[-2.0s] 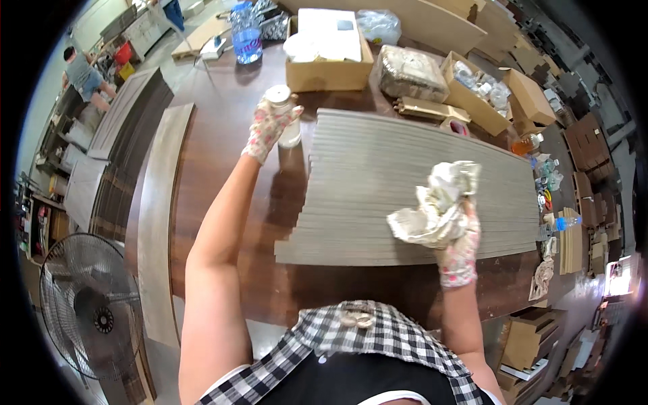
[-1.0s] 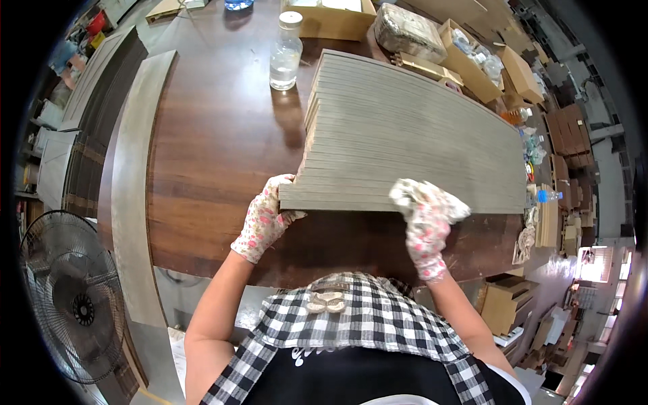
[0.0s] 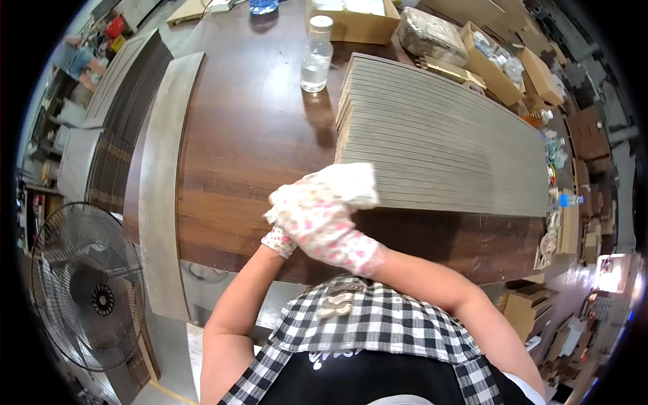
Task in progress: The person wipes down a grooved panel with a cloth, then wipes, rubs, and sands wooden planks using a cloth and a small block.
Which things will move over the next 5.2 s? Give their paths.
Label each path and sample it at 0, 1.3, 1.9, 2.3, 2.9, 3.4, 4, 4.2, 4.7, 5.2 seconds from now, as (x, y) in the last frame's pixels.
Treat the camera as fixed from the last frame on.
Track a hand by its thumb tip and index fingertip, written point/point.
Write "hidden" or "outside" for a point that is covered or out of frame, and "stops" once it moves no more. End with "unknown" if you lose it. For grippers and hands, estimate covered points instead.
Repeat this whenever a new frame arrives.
crumpled white cloth: (332, 188) (411, 154) (515, 153) (364, 96) (399, 78) (401, 125) (450, 169) (500, 183) (526, 203) (513, 215)
left hand: (316, 212)/(315, 191) (302, 216)/(290, 192) (283, 220)/(271, 201) (296, 218)/(281, 196) (307, 212)/(298, 181) (276, 150)/(247, 118) (278, 67)/(266, 53) (247, 65)/(238, 49) (470, 190)/(479, 169) (529, 235)/(534, 229)
right hand: (291, 230)/(280, 214) (410, 166)/(402, 152) (512, 145)/(511, 135) (363, 107)/(356, 85) (388, 75)/(381, 64) (409, 136)/(403, 109) (470, 182)/(468, 167) (503, 189)/(501, 179) (529, 210)/(533, 204) (544, 213)/(551, 210)

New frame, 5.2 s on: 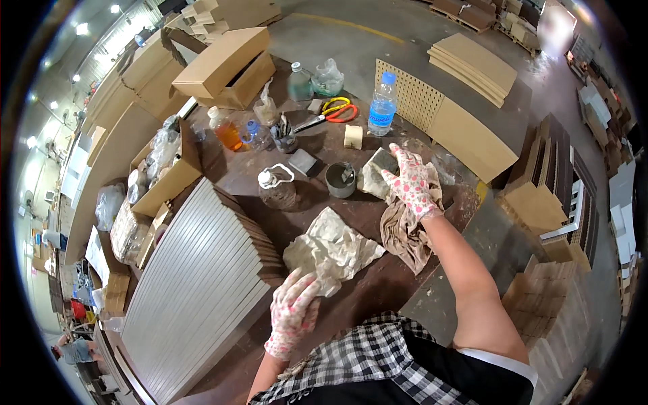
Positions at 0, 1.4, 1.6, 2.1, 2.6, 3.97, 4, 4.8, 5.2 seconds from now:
small gray block: (384, 161) (350, 267) (346, 274) (337, 276) (331, 268) (387, 167) (387, 167) (378, 175) (378, 175)
small water bottle with blue cap and label: (383, 105) (423, 173) (412, 170) (418, 150) (375, 104) stops
left hand: (318, 300)/(317, 286) (356, 285)/(340, 252) (349, 290)/(333, 258) (340, 292)/(323, 262) (338, 282)/(321, 252) (333, 288)/(314, 262) (331, 288)/(312, 263) (318, 319)/(306, 301) (250, 377)/(242, 370)
right hand: (386, 171)/(395, 146) (430, 182)/(414, 154) (416, 174)/(417, 162) (430, 161)/(411, 136) (375, 113)/(386, 93) (390, 178)/(391, 156) (390, 177)/(391, 156) (356, 220)/(353, 197) (329, 256)/(326, 233)

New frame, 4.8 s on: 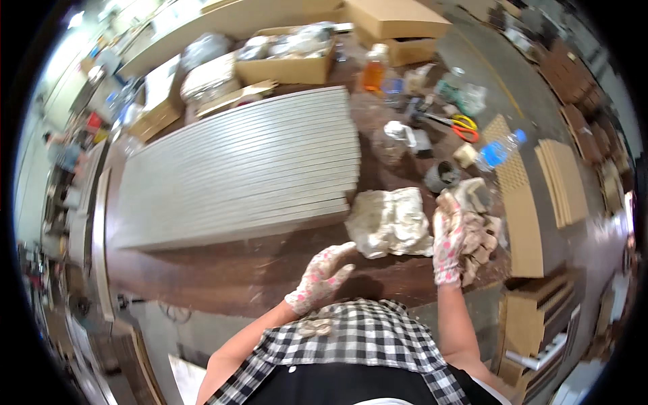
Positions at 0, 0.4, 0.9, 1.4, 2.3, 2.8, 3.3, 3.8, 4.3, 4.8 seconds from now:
bunch of gray wooden planks: (233, 218) (233, 218) (228, 220) (229, 231) (250, 248) (258, 267) (247, 242) (238, 268) (244, 280) (244, 280)
bunch of gray wooden planks: (233, 180) (233, 180) (233, 180) (233, 180) (233, 180) (233, 180) (233, 180) (233, 180) (232, 194) (246, 225)
left hand: (351, 269)/(354, 247) (229, 280)/(227, 268) (138, 258)/(125, 240) (117, 243)/(128, 229) (116, 244)/(129, 232) (111, 250)/(119, 237) (118, 246)/(125, 244) (123, 246)/(138, 254) (133, 232)/(131, 214) (127, 242)/(125, 219)
right hand: (439, 215)/(448, 197) (387, 228)/(400, 208) (356, 217)/(396, 184) (387, 217)/(406, 196) (434, 230)/(445, 218) (433, 241)/(444, 231) (408, 224)/(422, 214) (396, 203)/(408, 186) (395, 192)/(401, 172) (444, 216)/(447, 192)

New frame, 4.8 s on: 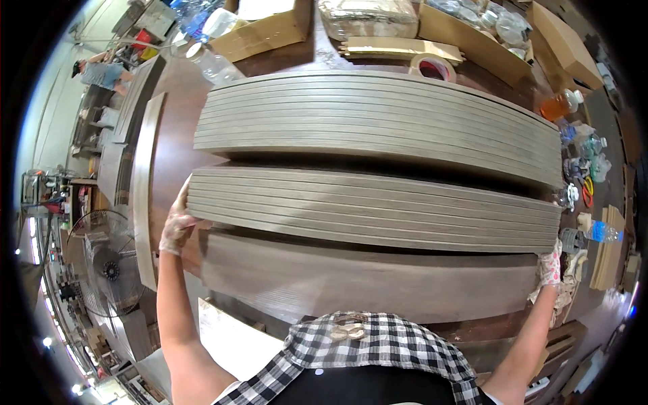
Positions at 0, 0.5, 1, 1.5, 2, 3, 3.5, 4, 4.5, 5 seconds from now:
bunch of gray wooden planks: (375, 211) (382, 221) (378, 220) (380, 216) (375, 214) (344, 244) (351, 245) (378, 255) (377, 261) (368, 270)
gray-brown wooden plank: hidden hidden hidden hidden hidden (358, 333) (360, 321) (393, 294) (397, 292) (394, 299)
left hand: (197, 213)/(191, 176) (172, 179)/(191, 169) (167, 178)/(183, 165) (169, 174)/(184, 166) (150, 171)/(164, 160) (149, 187)/(161, 179) (163, 223)/(181, 211) (170, 217)/(179, 213) (170, 195)/(189, 191) (183, 199)/(191, 193)
right hand: (537, 249)/(548, 231) (537, 253)/(547, 241) (538, 252)/(550, 236) (539, 238)/(549, 224) (569, 246)/(578, 229) (562, 278)/(568, 235) (565, 277)/(566, 244) (564, 263)/(565, 241) (559, 237)/(550, 227) (558, 251)/(552, 240)

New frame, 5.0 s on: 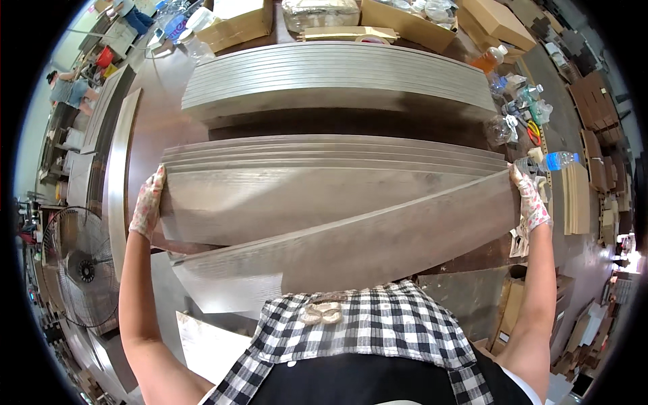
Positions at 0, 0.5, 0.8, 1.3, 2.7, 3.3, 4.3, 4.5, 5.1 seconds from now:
crumpled white cloth: hidden hidden hidden hidden (511, 193) (551, 193) (295, 194) (398, 208) (366, 199)
bunch of gray wooden planks: (339, 208) (333, 189) (326, 191) (338, 187) (353, 197) stops
gray-brown wooden plank: (370, 246) (351, 238) (341, 237) (336, 194) (376, 190) stops
left hand: (162, 167)/(168, 168) (145, 221)/(131, 211) (178, 268)/(178, 265) (161, 188)/(146, 172) (268, 114)/(275, 117) (329, 197)/(336, 166) (171, 203)/(163, 178) (164, 207)/(161, 183) (171, 205)/(164, 181)
right hand: (511, 168)/(505, 167) (508, 162)/(499, 162) (513, 157)/(502, 154) (500, 162)/(506, 153) (534, 167)/(531, 162) (563, 193)/(562, 183) (391, 185)/(368, 177) (364, 212)/(373, 191) (353, 217)/(354, 192)

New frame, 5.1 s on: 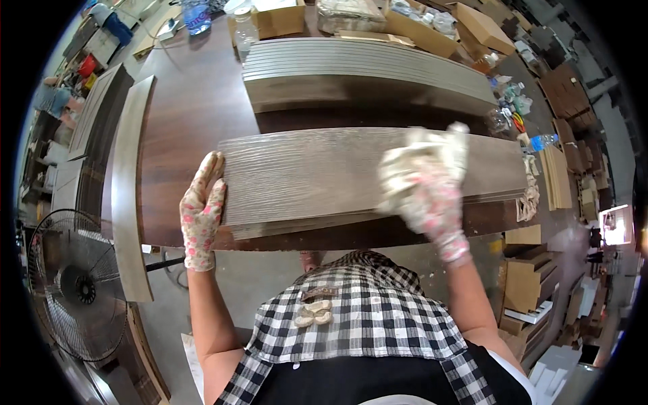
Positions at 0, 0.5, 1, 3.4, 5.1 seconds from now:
crumpled white cloth: (420, 172) (523, 172) (543, 155) (505, 246) (277, 295)
gray-brown wooden plank: (370, 172) (410, 168) (446, 134) (393, 176) (170, 189)
left hand: (221, 184)/(212, 157) (202, 173)/(199, 151) (124, 174)/(141, 153) (238, 194)/(229, 168) (182, 321)/(180, 310)
right hand: (417, 185)/(415, 165) (532, 164)/(534, 160) (557, 152)/(547, 144) (528, 223)/(522, 219) (252, 284)/(230, 275)

